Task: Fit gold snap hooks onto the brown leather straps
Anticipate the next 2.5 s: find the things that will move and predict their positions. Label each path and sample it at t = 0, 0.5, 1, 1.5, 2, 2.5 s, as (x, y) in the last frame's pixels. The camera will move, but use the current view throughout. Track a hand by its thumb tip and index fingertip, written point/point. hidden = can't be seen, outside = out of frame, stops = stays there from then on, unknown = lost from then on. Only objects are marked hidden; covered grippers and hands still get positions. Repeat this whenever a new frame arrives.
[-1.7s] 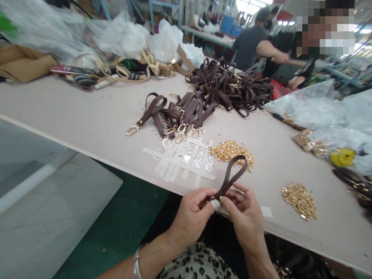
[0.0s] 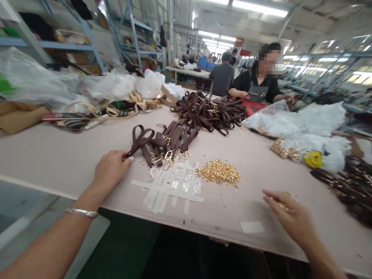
brown leather strap with gold hook: (138, 144) (143, 157) (170, 172) (191, 186) (209, 195) (209, 197)
left hand: (131, 157)/(130, 155) (129, 171)/(133, 165) (159, 194)/(164, 190) (185, 210)/(183, 205) (202, 215)/(202, 211) (200, 216)/(200, 212)

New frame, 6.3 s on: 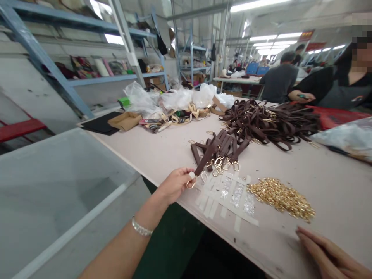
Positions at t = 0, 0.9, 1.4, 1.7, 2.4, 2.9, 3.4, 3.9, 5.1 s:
brown leather strap with gold hook: (204, 160) (275, 218) (285, 219) (281, 216) (283, 220) (280, 213) (275, 210) (267, 204) (283, 210)
left hand: (199, 175)/(198, 172) (263, 243)/(272, 233) (264, 245)/(270, 235) (262, 245)/(269, 236) (273, 250)/(278, 240) (270, 240)/(280, 235) (269, 236)/(276, 230) (267, 234)/(269, 227) (266, 236)/(265, 227)

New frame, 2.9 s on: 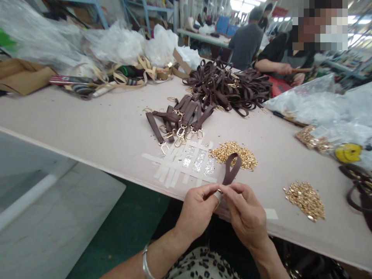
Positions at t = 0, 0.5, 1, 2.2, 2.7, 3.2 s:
brown leather strap with gold hook: (230, 172) (228, 171) (222, 167) (222, 170) (236, 177) (253, 185)
left hand: (222, 195)/(231, 189) (222, 192)/(228, 186) (220, 191)/(222, 185) (219, 193)/(220, 185) unknown
right hand: (230, 197)/(220, 186) (230, 196)/(221, 194) (227, 194)/(220, 190) (277, 189)/(277, 185) (288, 185)/(281, 179) (271, 202)/(270, 201)

